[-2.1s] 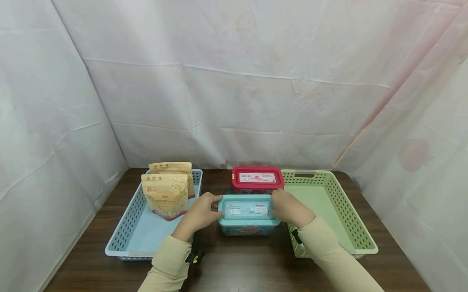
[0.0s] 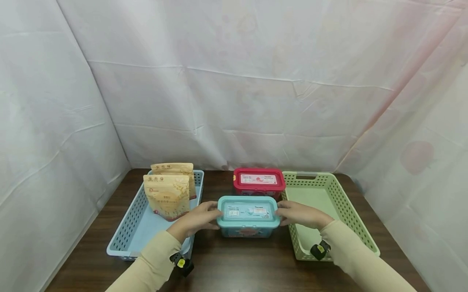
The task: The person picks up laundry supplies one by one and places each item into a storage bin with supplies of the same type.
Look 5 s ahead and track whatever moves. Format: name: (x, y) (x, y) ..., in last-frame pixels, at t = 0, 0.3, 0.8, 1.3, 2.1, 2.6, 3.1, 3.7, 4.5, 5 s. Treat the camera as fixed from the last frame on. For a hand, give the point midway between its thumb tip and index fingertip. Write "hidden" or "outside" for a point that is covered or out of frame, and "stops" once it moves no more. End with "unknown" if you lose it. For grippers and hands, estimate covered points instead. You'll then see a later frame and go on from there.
light blue laundry pod box: (248, 216) (248, 216) (248, 216) (249, 213) (252, 200) (255, 195) (263, 192) (282, 188) (314, 182) (326, 181)
left hand: (220, 210) (219, 211) (220, 212) (220, 208) (218, 193) (221, 188) (230, 184) (248, 180) (284, 174) (295, 174)
right hand: (272, 213) (273, 212) (273, 212) (273, 207) (282, 195) (287, 187) (295, 185) (311, 184) (346, 181) unknown

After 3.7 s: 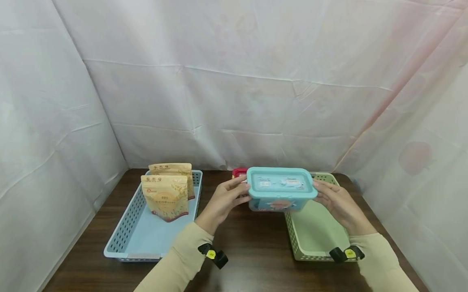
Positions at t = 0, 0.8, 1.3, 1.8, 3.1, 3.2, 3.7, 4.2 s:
light blue laundry pod box: (281, 189) (313, 183) (324, 181) (323, 184) (315, 191) stops
left hand: (247, 181) (282, 175) (294, 175) (293, 180) (291, 190) (292, 190) (295, 190) (296, 189)
right hand: (310, 184) (345, 182) unknown

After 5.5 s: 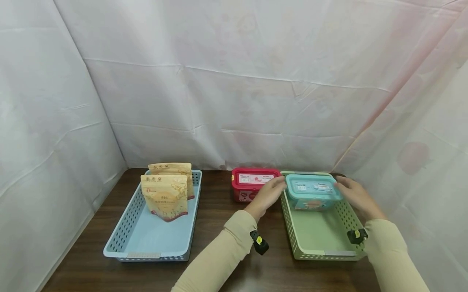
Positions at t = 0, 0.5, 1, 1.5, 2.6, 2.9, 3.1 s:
left hand: (286, 180) (264, 170) (247, 163) (239, 166) (235, 176) stops
right hand: (337, 178) (320, 176) (301, 173) (287, 175) (279, 181) (277, 180) (274, 180)

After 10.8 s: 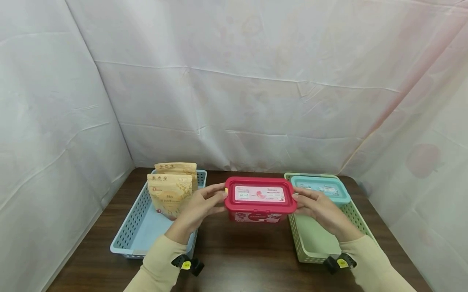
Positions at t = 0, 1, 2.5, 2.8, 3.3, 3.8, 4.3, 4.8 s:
red laundry pod box: (260, 199) (294, 203) (342, 213) (341, 215) (336, 218) (334, 219) stops
left hand: (226, 191) (261, 195) (310, 205) (309, 207) (306, 211) (306, 215) stops
right hand: (291, 193) (328, 198) (372, 209) (369, 211) (368, 214) (365, 214) stops

